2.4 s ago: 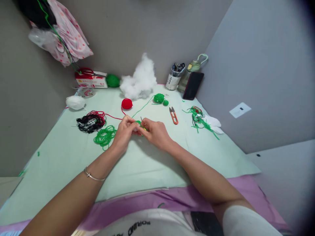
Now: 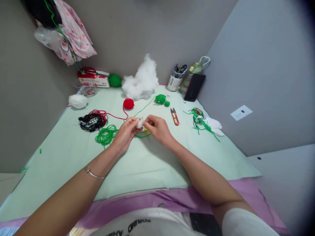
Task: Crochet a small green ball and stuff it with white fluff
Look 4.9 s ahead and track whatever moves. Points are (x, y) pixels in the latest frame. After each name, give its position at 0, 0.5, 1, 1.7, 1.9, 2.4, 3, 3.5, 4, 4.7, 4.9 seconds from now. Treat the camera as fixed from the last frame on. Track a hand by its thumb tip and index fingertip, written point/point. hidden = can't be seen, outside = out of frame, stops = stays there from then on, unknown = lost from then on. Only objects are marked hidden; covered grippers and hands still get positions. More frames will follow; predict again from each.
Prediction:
small green crocheted ball: (140, 125) (137, 123) (136, 121) (122, 112) (128, 116) (131, 118) (134, 120) (135, 120) (133, 120) (138, 124) (139, 123)
yellow crochet hook: (147, 133) (147, 133) (147, 133) (144, 129) (146, 127) (147, 125) (151, 135) (139, 127) (142, 135) (145, 125) (147, 122)
tuft of white fluff: (140, 124) (137, 126) (139, 125) (123, 116) (127, 120) (130, 122) (132, 123) (134, 124) (135, 125) stops
left hand: (141, 119)/(140, 122) (141, 124)/(139, 119) (142, 123)/(136, 119) (125, 113)/(122, 106) (133, 118)/(130, 112) (136, 120)/(136, 115) (137, 122)/(139, 115) (138, 121)/(140, 118) (135, 122)/(136, 116) (140, 124)/(134, 123) (137, 118)/(135, 123)
right hand: (143, 123)/(147, 127) (140, 127)/(141, 131) (138, 120)/(142, 130) (146, 126)/(144, 120) (149, 129)/(144, 124) (146, 121)/(142, 120) (139, 127)/(137, 131) (138, 127)/(137, 133) (136, 127)/(134, 132) (136, 128)/(136, 121) (139, 124)/(139, 120)

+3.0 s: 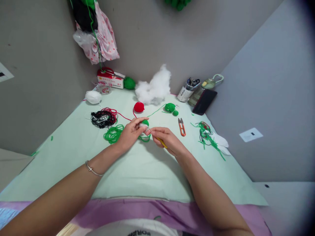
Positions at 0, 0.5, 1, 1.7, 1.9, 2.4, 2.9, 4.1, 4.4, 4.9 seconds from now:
yellow crochet hook: (161, 142) (151, 132) (153, 140) (157, 131) (158, 129) (159, 128) (150, 131) (162, 144) (167, 137) (175, 127)
tuft of white fluff: (143, 127) (145, 128) (146, 129) (147, 130) (147, 130) (149, 131) (144, 130) (147, 133) (139, 123) (143, 126)
left hand: (148, 126)/(150, 120) (149, 126)/(151, 123) (147, 126)/(148, 121) (152, 129)/(145, 127) (150, 122)/(146, 127) (153, 128)/(151, 124) (149, 127)/(145, 123) (149, 128)/(148, 122) (142, 119)/(143, 117) (148, 123)/(148, 123)
right hand: (150, 132)/(147, 135) (149, 132)/(147, 137) (148, 131)/(144, 136) (147, 132)/(146, 125) (149, 129)/(149, 125) (150, 126)/(150, 123) (151, 129)/(146, 134) (149, 132)/(145, 139) (156, 130)/(152, 135) (148, 127)/(148, 136)

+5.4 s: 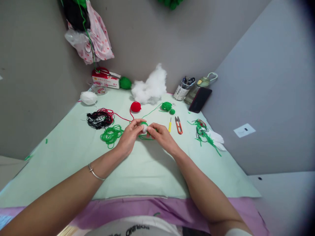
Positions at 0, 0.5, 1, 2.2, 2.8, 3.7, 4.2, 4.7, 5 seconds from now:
small green crocheted ball: (144, 125) (147, 127) (142, 127) (146, 127) (147, 128) (145, 126) (150, 138) (148, 133) (148, 133)
left hand: (146, 126)/(146, 122) (151, 129)/(149, 125) (146, 121)/(145, 120) (150, 127)/(145, 126) (149, 126)/(145, 126) (147, 127)/(142, 122) (152, 141)/(155, 137) (136, 90)/(134, 87) (140, 90)/(138, 88)
right hand: (146, 126)/(150, 133) (148, 128)/(153, 135) (144, 132)/(145, 136) (149, 130)/(150, 135) (146, 130)/(150, 134) (144, 134)/(145, 139) (160, 112)/(158, 115) (139, 94)/(138, 88) (137, 94)/(137, 86)

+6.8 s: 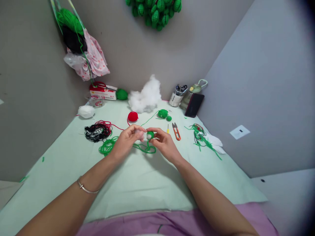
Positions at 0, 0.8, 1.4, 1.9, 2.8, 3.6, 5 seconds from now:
small green crocheted ball: (150, 136) (147, 134) (148, 134) (147, 135) (142, 135) (145, 136) (148, 137)
tuft of white fluff: (141, 135) (142, 137) (147, 139) (147, 141) (143, 140) (146, 141) (147, 138)
left hand: (145, 131)/(145, 131) (146, 137)/(139, 132) (149, 136)/(146, 132) (150, 138)/(145, 133) (146, 136)/(147, 132) (150, 136)/(150, 133) (147, 135)/(150, 133)
right hand: (151, 141)/(146, 131) (147, 139)/(143, 128) (147, 137)/(145, 128) (147, 140)/(145, 131) (145, 141)/(147, 146) (145, 136)/(149, 145) (149, 136)/(155, 142)

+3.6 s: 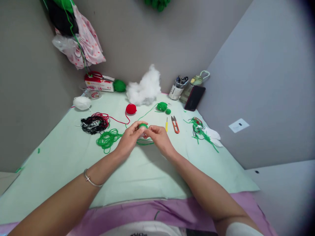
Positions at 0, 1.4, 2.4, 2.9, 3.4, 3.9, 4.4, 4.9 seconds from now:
left hand: (148, 128)/(148, 125) (145, 128)/(148, 125) (147, 128)/(145, 126) (145, 129)/(144, 126) (143, 129)/(142, 128) (145, 127)/(141, 125) stops
right hand: (143, 128)/(147, 137) (147, 128)/(153, 134) (144, 129)/(150, 136) (141, 127)/(148, 136) (141, 135)/(140, 140) (143, 129)/(147, 136) (144, 129)/(149, 135) (144, 133)/(146, 136)

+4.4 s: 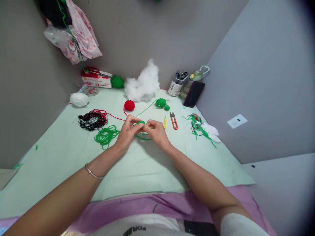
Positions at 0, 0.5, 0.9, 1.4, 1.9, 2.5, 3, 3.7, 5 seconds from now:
yellow crochet hook: (165, 123) (165, 123) (165, 123) (165, 123) (165, 123) (165, 123) (165, 123) (160, 119) (158, 131)
left hand: (144, 124)/(139, 122) (143, 126)/(137, 122) (146, 126)/(137, 123) (141, 128)/(140, 124) (141, 131)/(141, 126) (140, 124)/(137, 118) stops
right hand: (142, 126)/(147, 131) (141, 129)/(144, 132) (144, 127)/(147, 132) (142, 130)/(142, 134) (144, 132)/(144, 134) (140, 128)/(142, 134) (138, 131)/(136, 137) (162, 122)/(160, 118) (151, 125)/(147, 126)

